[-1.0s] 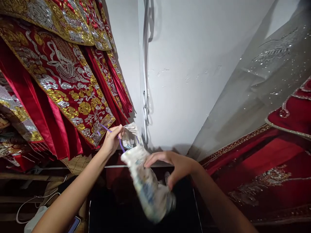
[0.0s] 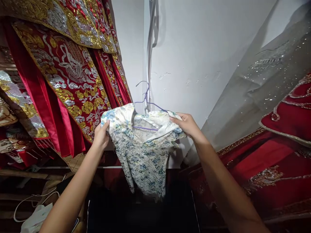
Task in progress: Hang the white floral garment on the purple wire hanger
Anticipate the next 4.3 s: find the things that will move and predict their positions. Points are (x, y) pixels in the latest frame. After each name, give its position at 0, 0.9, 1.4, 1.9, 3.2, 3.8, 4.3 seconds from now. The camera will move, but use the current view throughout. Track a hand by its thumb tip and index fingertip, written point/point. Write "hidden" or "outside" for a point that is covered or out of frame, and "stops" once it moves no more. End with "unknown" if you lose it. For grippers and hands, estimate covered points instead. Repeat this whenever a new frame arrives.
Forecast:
white floral garment: (145, 148) (144, 148) (149, 152) (144, 148) (154, 149) (145, 143) (151, 143)
purple wire hanger: (146, 111) (149, 119) (152, 117) stops
left hand: (111, 121)/(110, 119) (117, 127)/(115, 124) (132, 149)/(130, 144) (134, 153)/(133, 151) (149, 146)/(150, 140) (139, 123)/(140, 122) (127, 142)/(126, 145)
right hand: (170, 119)/(169, 118) (172, 125)/(169, 120) (153, 144)/(147, 140) (146, 155)/(147, 161) (152, 125)/(150, 129) (148, 132)/(148, 138) (151, 149)/(151, 155)

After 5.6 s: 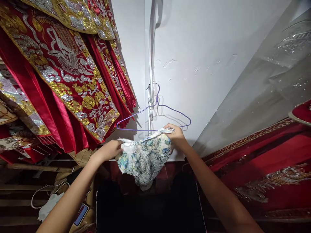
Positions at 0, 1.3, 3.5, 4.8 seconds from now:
white floral garment: (145, 157) (162, 150) (161, 141) (147, 141)
purple wire hanger: (155, 115) (156, 113) (153, 113) (150, 110)
left hand: (126, 149)/(121, 150) (130, 119)/(132, 120) (137, 130)/(122, 123) (151, 161)/(150, 156)
right hand: (164, 134)/(164, 132) (201, 116)/(186, 123) unknown

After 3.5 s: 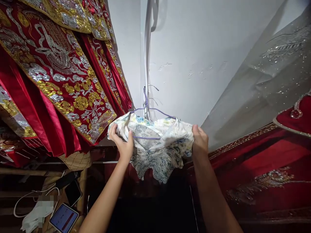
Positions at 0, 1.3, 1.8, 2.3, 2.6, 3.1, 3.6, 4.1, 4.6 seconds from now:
white floral garment: (155, 144) (141, 144) (149, 145) (145, 145) (141, 140) (147, 148) (146, 174) (141, 162) (142, 156)
left hand: (130, 132)/(115, 125) (145, 164)/(144, 159) (145, 161)/(145, 165) (144, 123)/(146, 122) (121, 114)/(122, 116) (125, 141)/(124, 146) (149, 151)/(152, 151) (127, 161)/(127, 165) (124, 133)/(126, 134)

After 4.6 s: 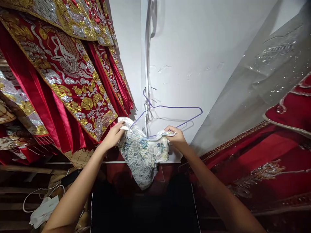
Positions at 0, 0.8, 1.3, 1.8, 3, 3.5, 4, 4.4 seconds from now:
white floral garment: (143, 152) (149, 149) (149, 149) (148, 148) (143, 190) (132, 167) (150, 143) (150, 144)
purple wire hanger: (158, 116) (158, 116) (142, 112) (143, 111) (146, 155) (136, 142) (152, 102) (149, 113)
left hand: (126, 130)/(128, 132) (121, 119)/(124, 118) (123, 110)/(119, 111) (120, 115)/(117, 117) (159, 142)/(171, 141) (151, 127)/(156, 122) (124, 135)/(129, 134) (126, 149)/(126, 145)
right hand: (163, 137)/(163, 135) (177, 122)/(176, 119) unknown

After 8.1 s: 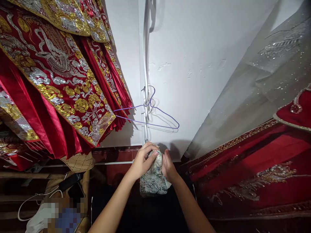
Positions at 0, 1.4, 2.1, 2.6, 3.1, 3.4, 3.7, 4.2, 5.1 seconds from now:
white floral garment: (155, 173) (148, 152) (159, 150) (156, 152) (163, 153) (145, 194) (134, 174) (141, 149) (153, 141)
purple wire hanger: (147, 114) (147, 114) (149, 111) (149, 114) (143, 119) (132, 163) (124, 156) (126, 113) (150, 109)
left hand: (158, 152)/(161, 154) (127, 125)/(129, 122) (126, 117)/(125, 114) (123, 120)/(123, 122) (139, 118)/(141, 110) (143, 160)/(145, 147) (126, 145)/(130, 143) (128, 103)/(125, 100) (149, 98)/(149, 97)
right hand: (163, 150)/(150, 152) (164, 142)/(161, 141) (179, 122)/(176, 127) unknown

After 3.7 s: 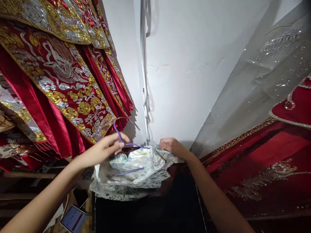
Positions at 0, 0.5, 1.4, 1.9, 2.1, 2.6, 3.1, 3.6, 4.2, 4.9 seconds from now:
white floral garment: (134, 172) (141, 147) (152, 140) (152, 148) (149, 147) (145, 136) (146, 138) (149, 139) (149, 145) (145, 139)
purple wire hanger: (124, 154) (125, 113) (148, 109) (142, 113) stops
left hand: (125, 144)/(130, 142) (127, 104)/(125, 101) (147, 99)/(147, 98) (138, 120)/(136, 108) (131, 127)/(124, 120) (132, 136)/(134, 134) (145, 156)/(143, 150) (150, 156)/(150, 159) (144, 123)/(147, 122) (141, 122)/(142, 124)
right hand: (161, 142)/(161, 149) (171, 111)/(168, 105) (192, 114)/(198, 113) (186, 128)/(191, 128) (183, 127)/(185, 126) (148, 140)/(147, 146) (147, 154)/(148, 162) (149, 134)/(149, 141) (147, 121)/(147, 129) (144, 124)/(144, 131)

